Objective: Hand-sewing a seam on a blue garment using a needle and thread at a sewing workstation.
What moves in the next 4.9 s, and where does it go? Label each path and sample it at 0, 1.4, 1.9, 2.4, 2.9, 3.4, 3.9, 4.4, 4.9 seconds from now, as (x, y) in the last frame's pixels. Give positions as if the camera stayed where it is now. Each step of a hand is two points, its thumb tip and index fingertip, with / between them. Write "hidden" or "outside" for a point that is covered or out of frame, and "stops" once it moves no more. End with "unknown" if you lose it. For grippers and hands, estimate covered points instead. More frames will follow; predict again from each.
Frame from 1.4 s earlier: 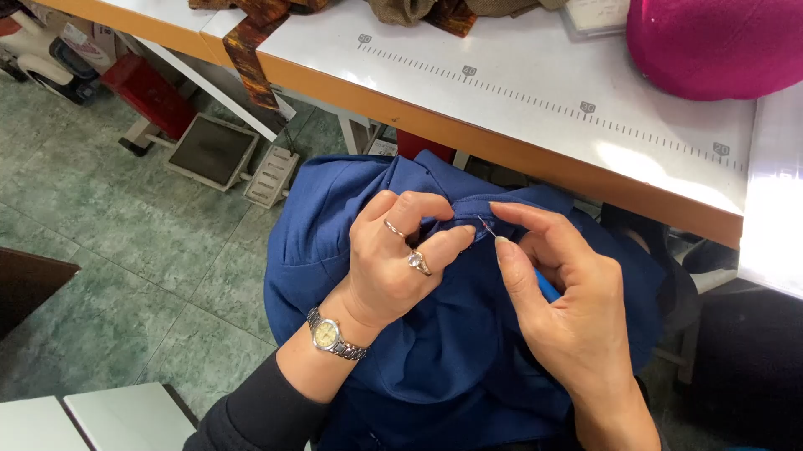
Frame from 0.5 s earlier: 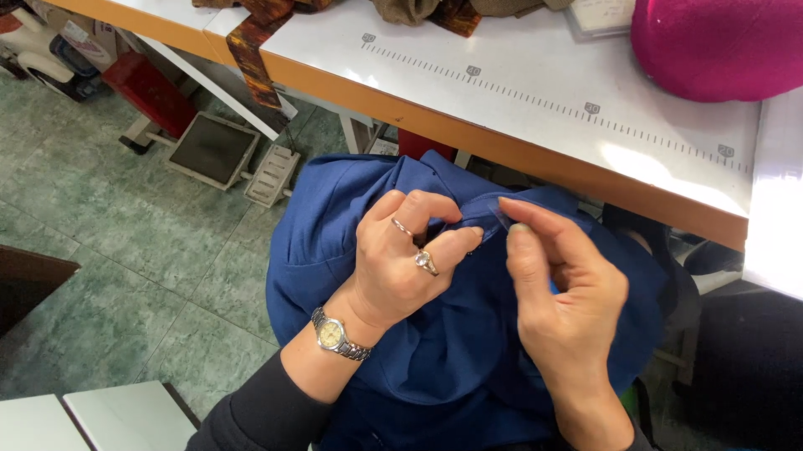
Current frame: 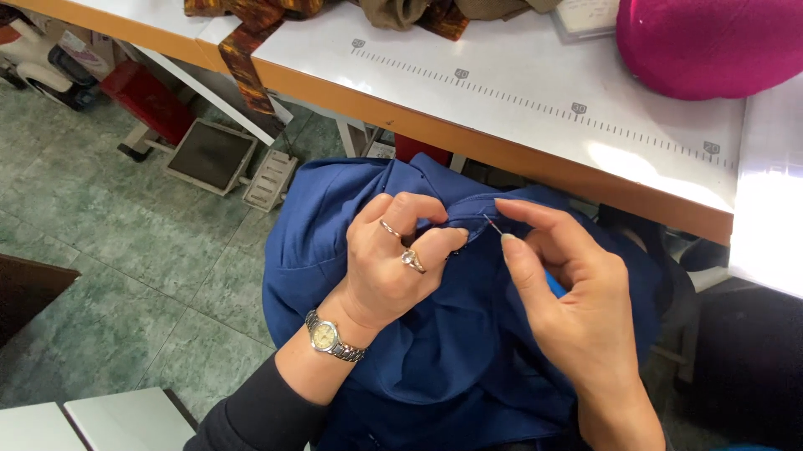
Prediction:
blue garment: (452, 322) (447, 323) (456, 323) (454, 323) (455, 322) (468, 328) (468, 324) stops
blue-handled seam ripper: (543, 274) (531, 258) (545, 263) (552, 275) (569, 259) (554, 264) (555, 262) (549, 274) (544, 271)
left hand: (451, 215)/(462, 235) (455, 219)/(466, 244) (436, 214)/(459, 238) (445, 215)/(457, 239) (442, 215)/(455, 242) (470, 213)/(476, 223) (456, 208)/(481, 222) (457, 215)/(481, 225) (456, 217)/(479, 228)
right hand: (508, 245)/(497, 209) (512, 230)/(504, 206) (523, 240)/(512, 209) (515, 245)/(504, 213) (538, 223)/(526, 200) (515, 234)/(504, 211) (531, 235)/(506, 216) (512, 246)/(500, 218) (507, 246)/(498, 220)

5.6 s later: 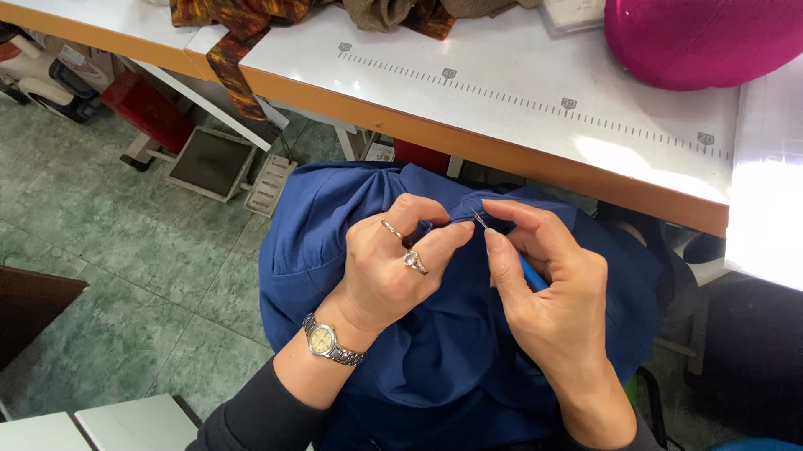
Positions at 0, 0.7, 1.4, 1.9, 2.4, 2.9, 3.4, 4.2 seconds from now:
blue-handled seam ripper: (524, 267) (529, 270) (515, 270) (510, 262) (523, 264) (537, 265) (552, 267) (547, 265)
left hand: (450, 220)/(467, 226) (449, 218)/(465, 226) (453, 219)/(463, 227) (455, 218)/(462, 227) (437, 217)/(459, 230) stops
right hand: (490, 239)/(485, 211) (495, 243)/(483, 210) (485, 240)/(482, 208) (477, 240)/(481, 208) (565, 207)/(539, 190) (570, 210)/(549, 192) (514, 243)/(501, 214) (507, 245)/(496, 221)

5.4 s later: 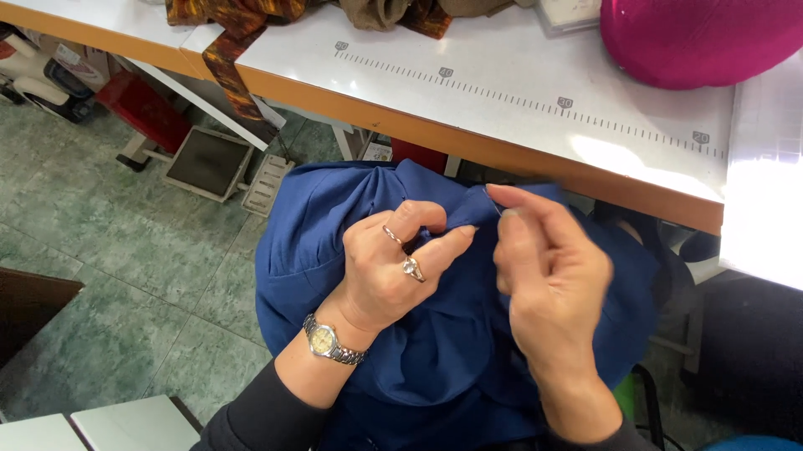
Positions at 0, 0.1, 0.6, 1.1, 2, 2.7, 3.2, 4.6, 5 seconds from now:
blue garment: (449, 322) (448, 322) (450, 327) (450, 330) (456, 312) (481, 283) (486, 286) (455, 320) (450, 308)
blue-handled seam ripper: hidden hidden (637, 214) (572, 237) outside outside outside (574, 221) (572, 210)
left hand: (438, 221)/(471, 233) (443, 225)/(473, 242) (441, 220)/(467, 239) (453, 225)/(462, 238) (454, 229)/(460, 241) (462, 223)/(456, 244) (479, 230)/(459, 237) (494, 204)/(493, 216) (450, 185)/(470, 202)
right hand: (511, 218)/(492, 196) (572, 182)/(543, 166) (589, 196)/(579, 192) (512, 230)/(512, 222) (711, 206)/(736, 210) outside outside (534, 213)/(517, 184) (586, 204)/(556, 171)

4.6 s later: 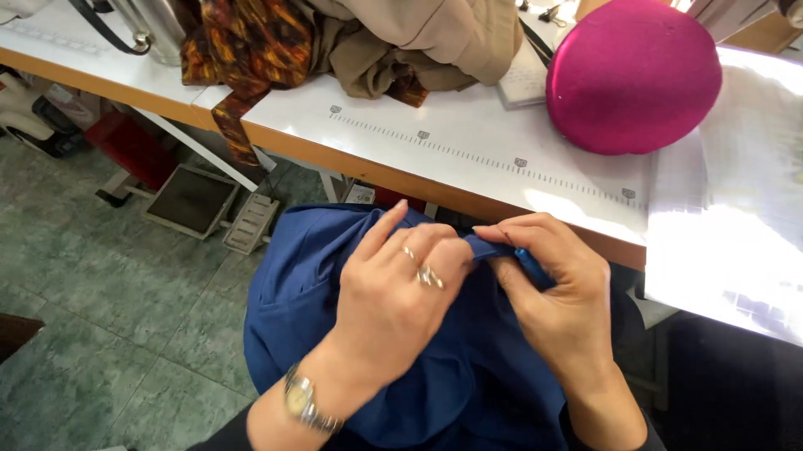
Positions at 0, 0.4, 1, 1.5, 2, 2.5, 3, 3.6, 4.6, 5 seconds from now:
blue-handled seam ripper: (527, 262) (525, 252) (496, 282) (494, 280) (487, 279) (488, 280) (484, 276) (484, 277) (478, 261) (487, 279)
left hand: (463, 247)/(462, 256) (428, 230)/(445, 245) (438, 241)/(444, 255) (439, 243)/(442, 258) (443, 243)/(431, 256) (441, 243)/(432, 257) (443, 243)/(431, 259) (444, 245)/(432, 259) (447, 248)/(434, 264) (433, 243)/(421, 268)
right hand: (496, 255)/(481, 232) (534, 248)/(512, 221) (478, 278)/(470, 249) (476, 277)/(468, 246) (474, 272)/(464, 246) (473, 274)/(465, 245) (472, 270)/(465, 245) (480, 268)/(465, 247) (482, 257)/(467, 244) (478, 273)/(467, 247)

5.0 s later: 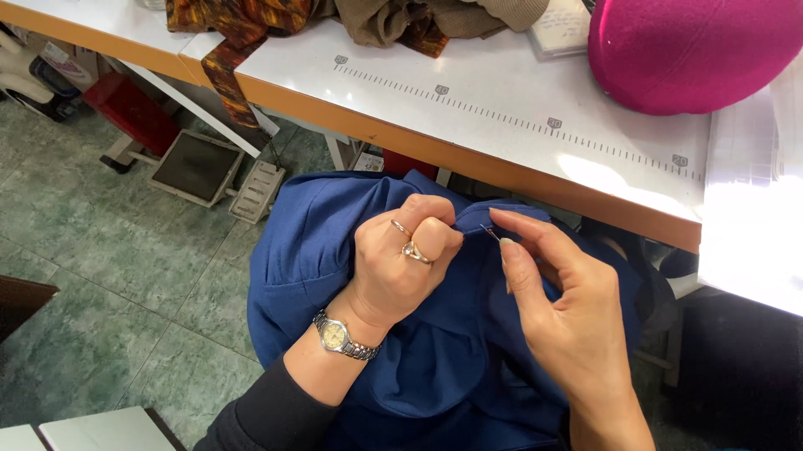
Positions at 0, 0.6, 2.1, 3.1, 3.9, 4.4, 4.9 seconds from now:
blue-handled seam ripper: (514, 256) (511, 263) (505, 257) (523, 257) (517, 259) (506, 241) (532, 252)
left hand: (453, 214)/(439, 241) (457, 218)/(439, 241) (465, 221)/(439, 238) (458, 218)/(452, 237) (461, 219)/(453, 237) (463, 221)/(450, 242) (462, 217)/(464, 232)
right hand: (505, 248)/(492, 218) (499, 256)/(487, 223) (494, 249)/(483, 221) (511, 253)/(501, 222) (503, 253)/(495, 225) (503, 236)/(493, 218) (525, 250)/(514, 219)

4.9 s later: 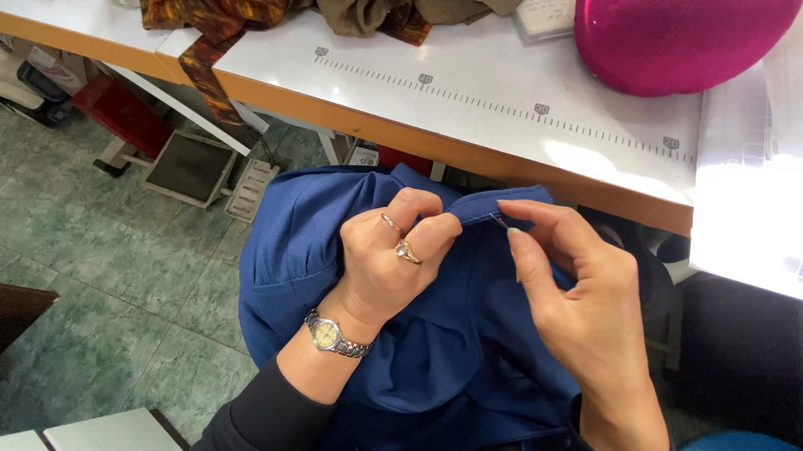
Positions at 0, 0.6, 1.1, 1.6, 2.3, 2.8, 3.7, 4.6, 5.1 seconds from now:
blue garment: (433, 323) (431, 323) (431, 324) (430, 325) (427, 326) (430, 330) (430, 330) (481, 301) (516, 312)
blue-handled seam ripper: (522, 242) (515, 248) (513, 247) (500, 233) (529, 223) (552, 214) (536, 236) outside outside
left hand: (450, 209)/(452, 223) (449, 211)/(451, 227) (446, 208)/(452, 228) (446, 208)/(448, 230) (461, 225)/(453, 234) (459, 217)/(452, 231) (467, 226)/(447, 229) (510, 236)/(477, 248) (526, 206)/(536, 215)
right hand: (515, 240)/(503, 208) (505, 243)/(495, 211) (505, 243)/(494, 212) (499, 231)/(488, 206) (500, 228)/(486, 207) (556, 215)/(531, 214) (501, 227)/(510, 230) outside outside

